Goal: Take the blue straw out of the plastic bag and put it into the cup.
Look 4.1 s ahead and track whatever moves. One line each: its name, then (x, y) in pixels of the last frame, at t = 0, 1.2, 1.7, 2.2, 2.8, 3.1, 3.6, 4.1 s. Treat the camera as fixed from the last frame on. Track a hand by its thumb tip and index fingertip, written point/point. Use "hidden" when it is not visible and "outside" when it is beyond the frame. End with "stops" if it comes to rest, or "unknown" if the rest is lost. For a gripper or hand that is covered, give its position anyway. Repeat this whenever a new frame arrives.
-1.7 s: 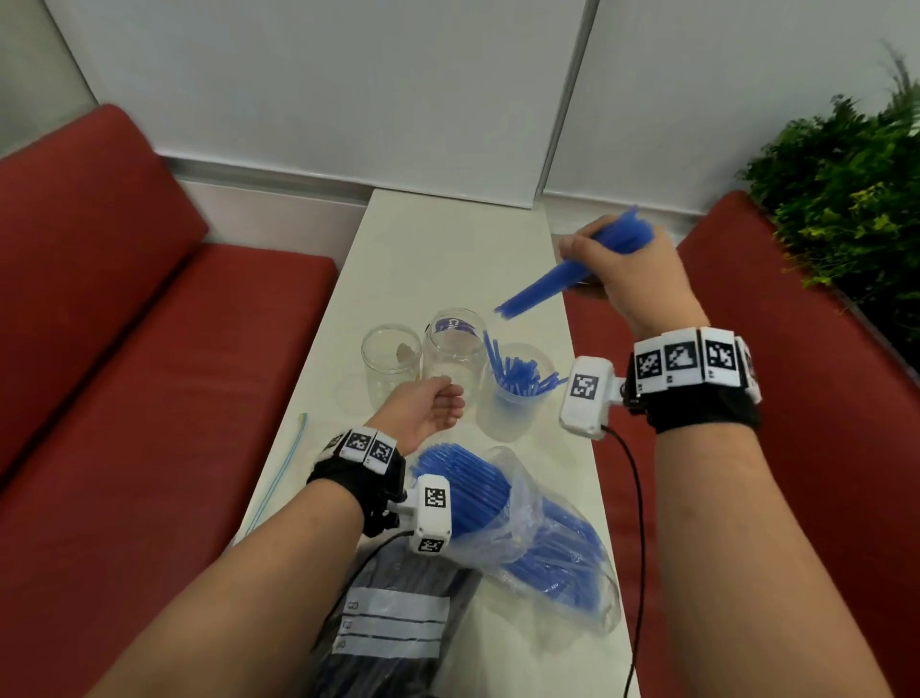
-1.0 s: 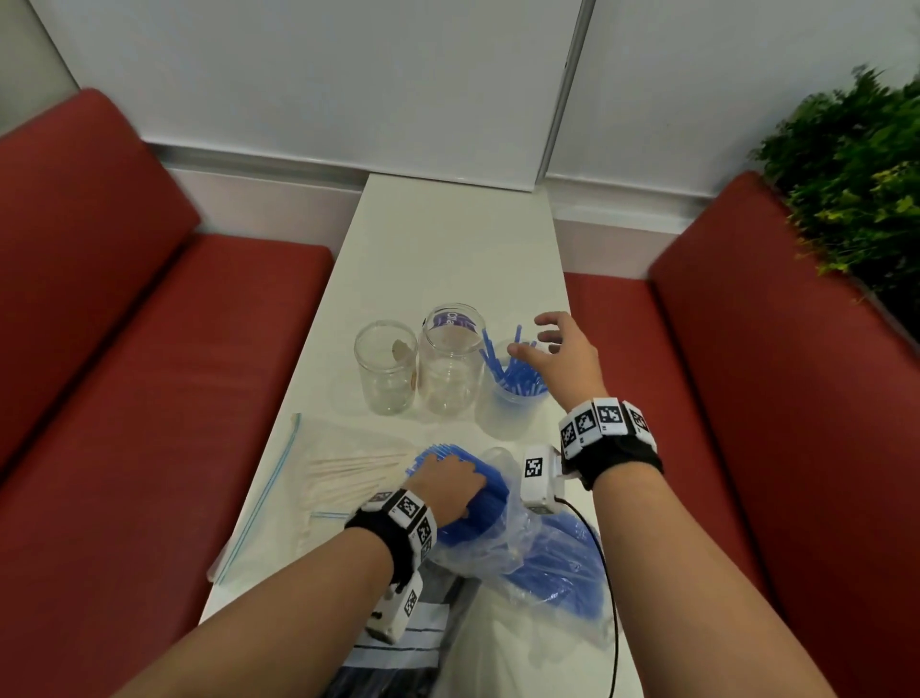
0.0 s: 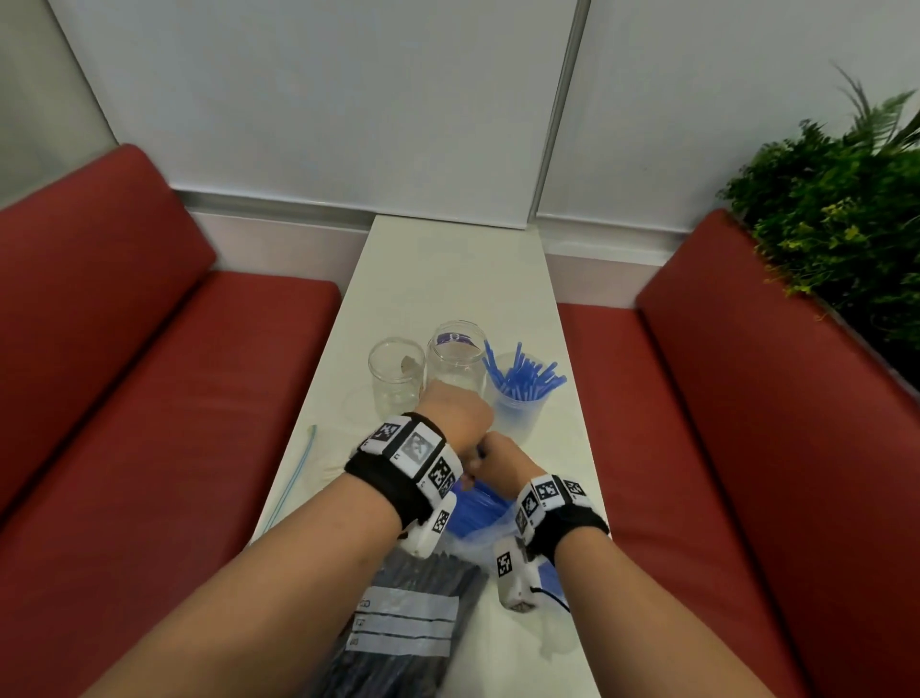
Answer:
bunch of blue straws: hidden (505, 342) (505, 347) (508, 332) (534, 351) hidden hidden hidden
left hand: (467, 440)/(454, 437) (490, 394)/(500, 404) (483, 400)/(476, 411) (461, 376)/(464, 388) (495, 422)/(490, 432) (481, 483)/(486, 472) (464, 472)/(468, 470) (444, 436)/(439, 442)
right hand: (456, 464)/(461, 474) (472, 287)/(506, 320) (489, 271)/(529, 310) (506, 293)/(509, 307) (536, 320)/(539, 335) (515, 345)/(527, 333) (511, 356)/(528, 332) (475, 463)/(466, 426)

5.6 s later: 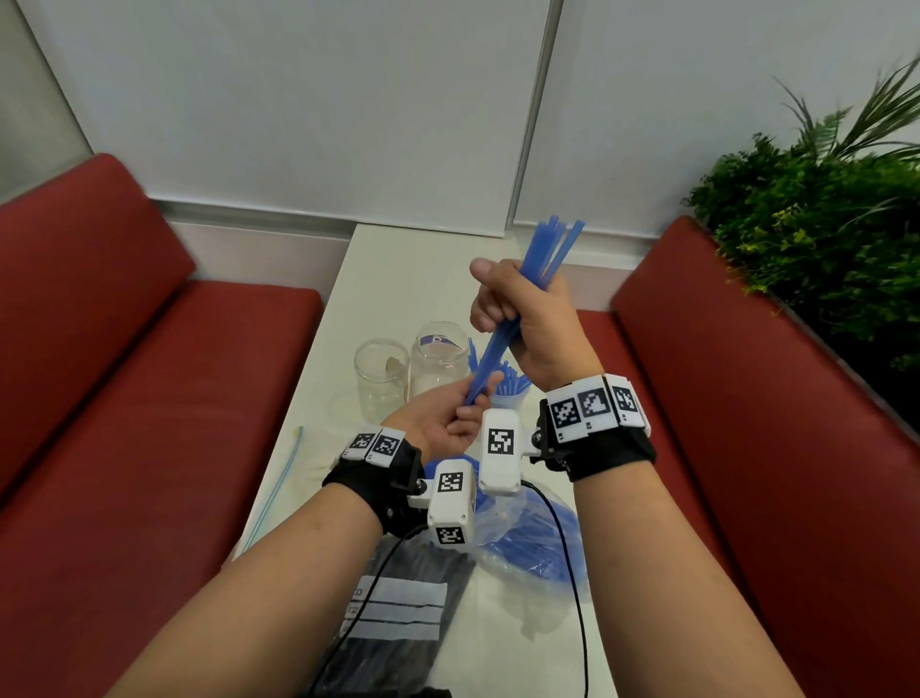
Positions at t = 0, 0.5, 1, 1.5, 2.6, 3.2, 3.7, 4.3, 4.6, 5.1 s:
bunch of blue straws: (516, 309) (502, 310) (489, 317) (475, 328) hidden hidden hidden hidden hidden hidden
bunch of blue straws: hidden hidden hidden hidden hidden hidden (471, 402) (512, 292) (531, 318) (534, 317)
left hand: (493, 381)/(496, 389) (479, 375)/(483, 385) (463, 375)/(468, 385) (440, 377)/(440, 386) (461, 486)/(464, 458) (452, 453)/(450, 452) (458, 360)/(480, 353) (471, 371)/(505, 396) (482, 376)/(503, 380) (497, 377)/(499, 392)
right hand: (471, 267)/(513, 303) (477, 235)/(512, 289) (488, 250)/(488, 286) (473, 294)/(479, 304) (495, 331)/(494, 319) (492, 351)/(484, 334) (445, 405)/(449, 428) (471, 279)/(484, 301) (492, 299)/(505, 335) (483, 306)/(496, 326)

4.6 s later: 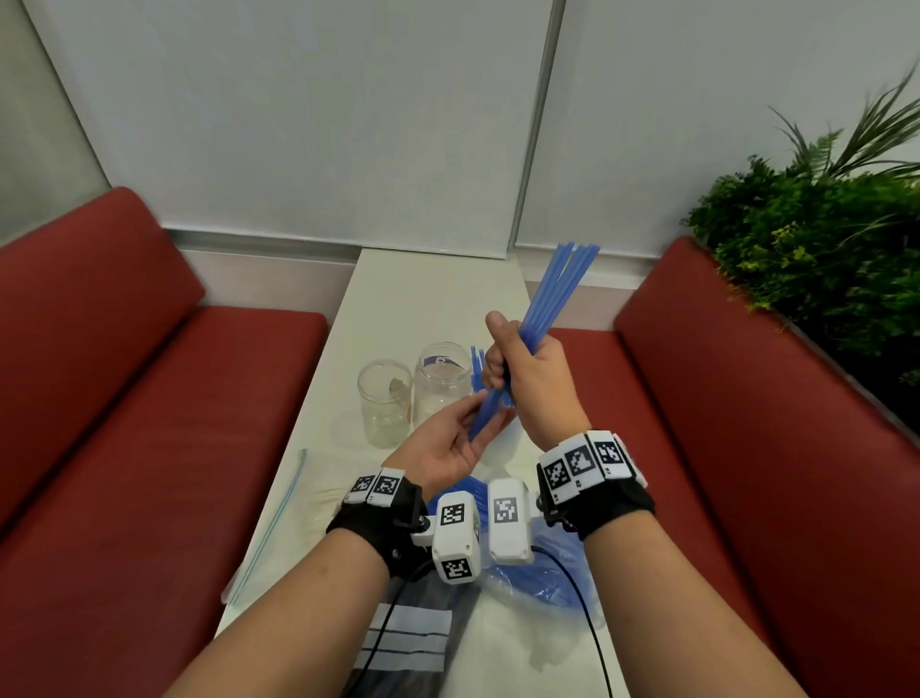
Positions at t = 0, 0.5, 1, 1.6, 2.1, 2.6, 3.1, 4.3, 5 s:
bunch of blue straws: (530, 337) (533, 336) (500, 358) (552, 315) (501, 371) hidden hidden hidden hidden
bunch of blue straws: hidden hidden hidden hidden hidden hidden (459, 448) (508, 287) (489, 287)
left hand: (484, 396)/(505, 400) (498, 396)/(501, 411) (466, 398)/(472, 414) (448, 409)/(454, 420) (485, 497)/(475, 482) (461, 467)/(459, 471) (445, 415)/(442, 412) (488, 351)/(516, 374) (481, 370)/(486, 377)
right hand: (491, 318)/(505, 353) (482, 325)/(495, 345) (497, 326)/(496, 333) (562, 297)/(559, 309) (494, 358)/(503, 354) (484, 348)/(497, 329) (431, 468)/(431, 455) (459, 257)/(494, 300) (439, 303)/(466, 336)

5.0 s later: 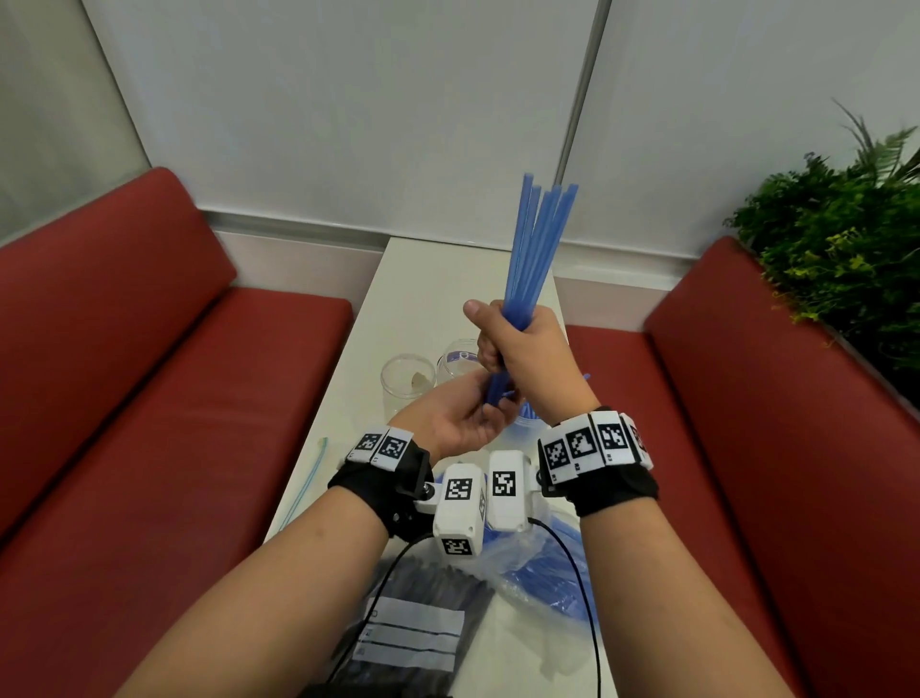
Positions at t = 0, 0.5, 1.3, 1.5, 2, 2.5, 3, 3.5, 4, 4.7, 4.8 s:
bunch of blue straws: (523, 291) (513, 365) (522, 360) (579, 292) (532, 382) hidden hidden hidden hidden hidden hidden
bunch of blue straws: hidden hidden hidden hidden hidden hidden hidden (511, 417) (534, 330) (520, 359) (512, 359)
left hand: (509, 375)/(514, 384) (467, 398)/(466, 408) (467, 387)/(475, 406) (477, 403)/(483, 414) (492, 520)/(491, 490) (468, 495)/(463, 502) (471, 467)/(471, 465) (485, 341)/(511, 315) (499, 388)/(527, 407) (492, 412)/(498, 419) (485, 411)/(492, 418)
right hand: (470, 306)/(497, 342) (498, 351)/(499, 361) (530, 336)/(534, 339) (586, 278)/(588, 278) (533, 368)/(534, 368) (493, 367)/(527, 332) (499, 457)/(482, 440) (490, 367)/(496, 406) (501, 284)/(527, 319) (501, 289)/(537, 336) (491, 304)/(508, 347)

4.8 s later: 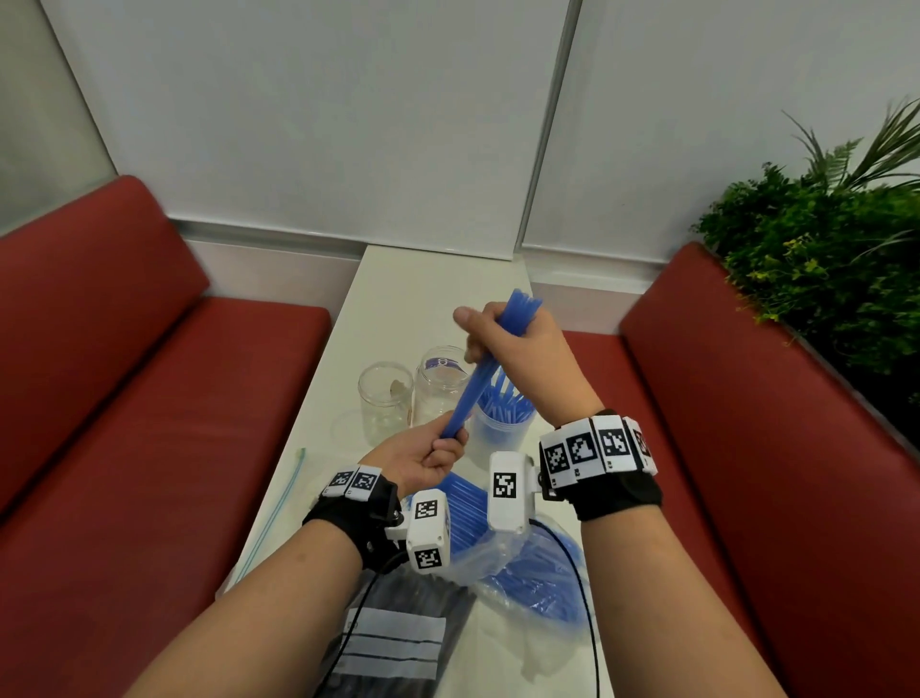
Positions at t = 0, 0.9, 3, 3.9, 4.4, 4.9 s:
bunch of blue straws: (486, 366) (523, 364) hidden hidden hidden hidden
bunch of blue straws: hidden hidden (469, 457) (511, 321) (498, 360) (530, 353)
left hand: (461, 417)/(469, 424) (468, 445)/(470, 451) (545, 326)/(492, 351) (487, 389)/(494, 405) (451, 389)/(453, 410) (470, 453)/(468, 462)
right hand: (462, 313)/(480, 354) (525, 347)/(528, 361) (432, 402)/(446, 426) (464, 291)/(498, 334) (502, 328)/(508, 334) (539, 326)/(541, 333)

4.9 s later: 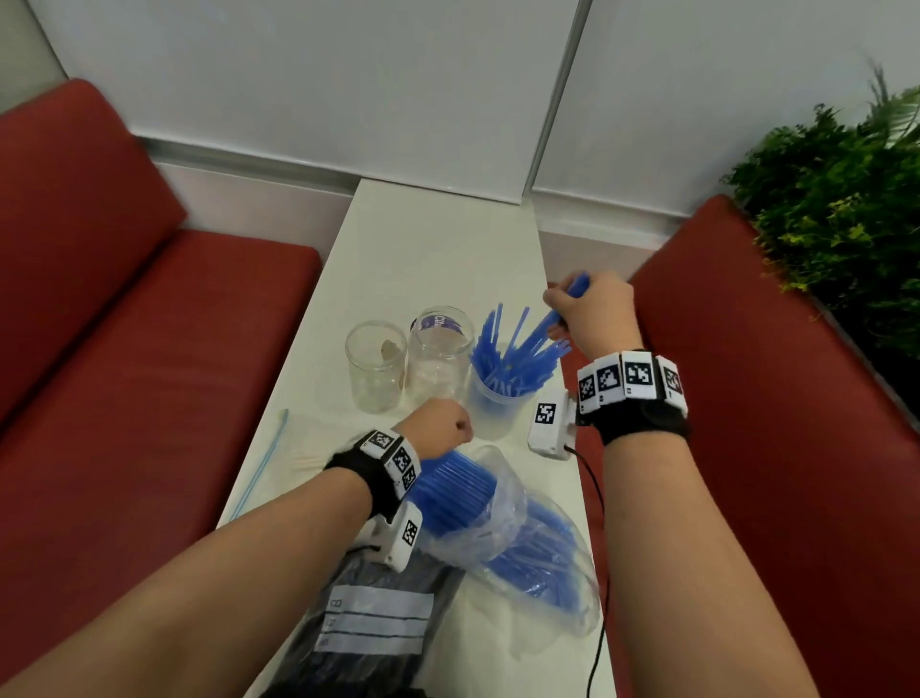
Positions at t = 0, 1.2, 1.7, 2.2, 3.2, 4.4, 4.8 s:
bunch of blue straws: hidden hidden (466, 442) (506, 293) (501, 318) hidden hidden
left hand: (466, 431)/(465, 439) (452, 448)/(446, 442) (428, 421)/(477, 367) (446, 375)/(484, 414) (473, 379)/(485, 390) (469, 507)/(477, 470) (456, 461)/(457, 463)
right hand: (556, 297)/(557, 305) (469, 476)/(467, 441) (464, 461)/(463, 463) (478, 270)/(490, 274) (480, 292)/(493, 294) (507, 314)/(508, 298) (533, 335)/(536, 312)

